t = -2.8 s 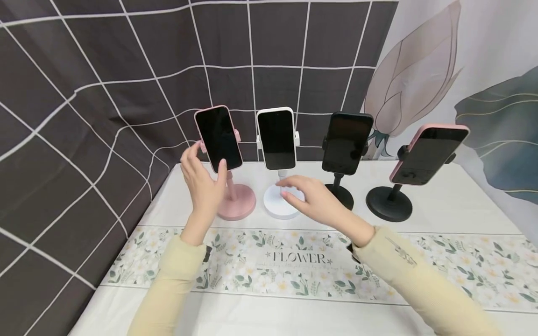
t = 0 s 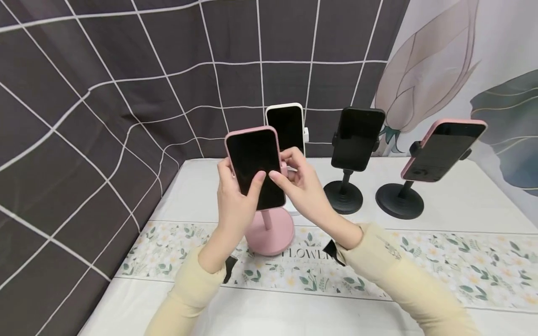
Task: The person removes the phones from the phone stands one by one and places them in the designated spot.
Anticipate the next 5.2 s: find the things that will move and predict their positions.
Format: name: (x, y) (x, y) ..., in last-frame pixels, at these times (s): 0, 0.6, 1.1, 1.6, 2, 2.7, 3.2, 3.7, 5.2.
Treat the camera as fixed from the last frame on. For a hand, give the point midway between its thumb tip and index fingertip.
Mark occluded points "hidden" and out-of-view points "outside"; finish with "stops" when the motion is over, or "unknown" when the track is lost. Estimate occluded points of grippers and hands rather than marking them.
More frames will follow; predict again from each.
phone in pink case: (256, 169) (304, 177) (314, 174) stops
pink phone stand: (266, 215) (301, 222) (309, 221) (311, 217) (310, 217) stops
left hand: (254, 165) (300, 171) (311, 170) (305, 168) (302, 173) (297, 176) (296, 177) stops
right hand: (277, 168) (324, 179) (337, 177) (341, 166) (314, 138) (298, 140) (296, 144) (295, 144) (300, 148)

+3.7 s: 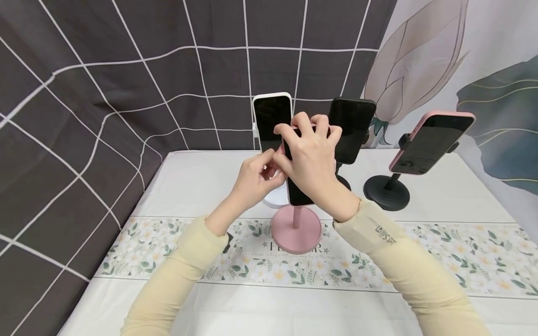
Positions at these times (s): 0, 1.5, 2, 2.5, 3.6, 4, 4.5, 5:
phone in pink case: (307, 166) (304, 166) (303, 167) (302, 170) (303, 179) (302, 181) (317, 203) (328, 230)
pink phone stand: (297, 212) (294, 212) (295, 214) (295, 217) (296, 203) (294, 207) (296, 200) (297, 201)
right hand: (283, 137) (289, 141) (285, 143) (286, 145) (296, 156) (302, 164) (315, 200) (324, 203)

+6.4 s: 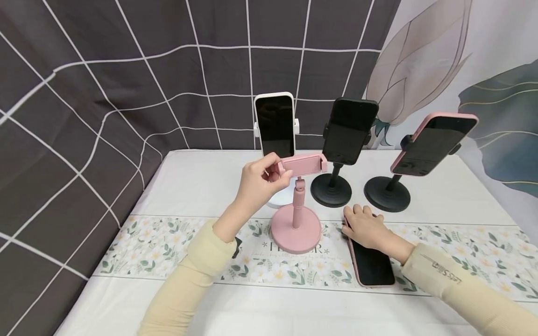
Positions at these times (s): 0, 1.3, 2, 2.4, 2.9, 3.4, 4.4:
pink phone stand: (298, 200) (299, 200) (299, 199) (299, 199) (295, 200) (271, 196) (228, 160)
left hand: (287, 174) (288, 174) (291, 172) (293, 171) (289, 172) (257, 167) (206, 123)
right hand: (350, 225) (350, 226) (347, 224) (327, 224) (309, 254) (308, 264) (308, 267)

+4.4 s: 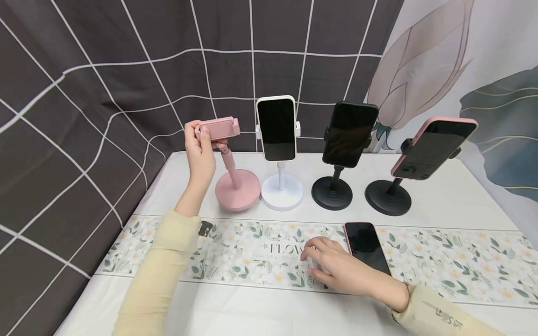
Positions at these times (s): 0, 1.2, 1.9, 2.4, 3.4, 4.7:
phone in white case: (277, 128) (277, 128) (277, 128) (277, 129) (280, 130) (300, 177)
white phone stand: (281, 173) (281, 173) (281, 173) (278, 175) (277, 178) (292, 228)
left hand: (209, 125) (210, 129) (241, 110) (270, 115) (281, 121) (302, 170)
right hand: (308, 269) (299, 234) (301, 152) (296, 117) (292, 124) (314, 170)

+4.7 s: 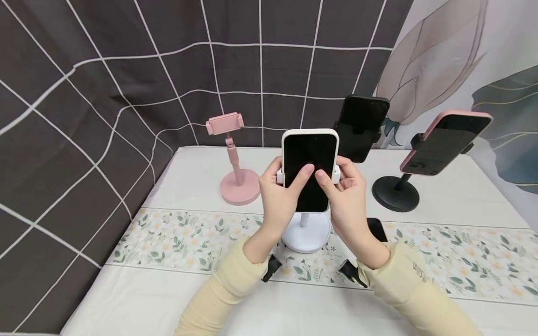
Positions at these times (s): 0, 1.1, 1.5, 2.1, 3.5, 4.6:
left hand: (311, 164) (306, 158) (306, 154) (309, 158) (286, 169) (286, 170)
right hand: (323, 164) (322, 159) (321, 158) (321, 160) (286, 141) (291, 140)

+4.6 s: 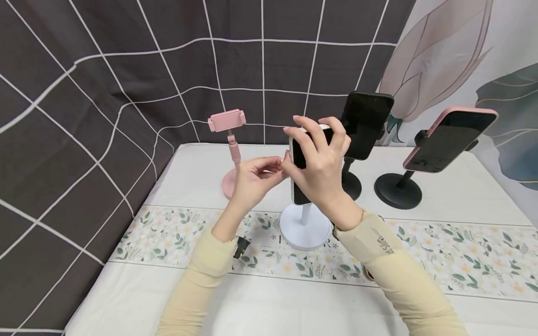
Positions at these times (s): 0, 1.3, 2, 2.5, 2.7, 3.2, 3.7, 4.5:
phone in white case: (309, 164) (311, 170) (312, 169) (313, 169) (311, 170) (314, 178) (330, 180) (368, 193)
white phone stand: (306, 212) (305, 217) (307, 216) (306, 216) (307, 214) (306, 216) (307, 208) (309, 197)
right hand: (294, 137) (298, 147) (299, 146) (299, 148) (300, 150) (301, 167) (318, 178) (358, 165)

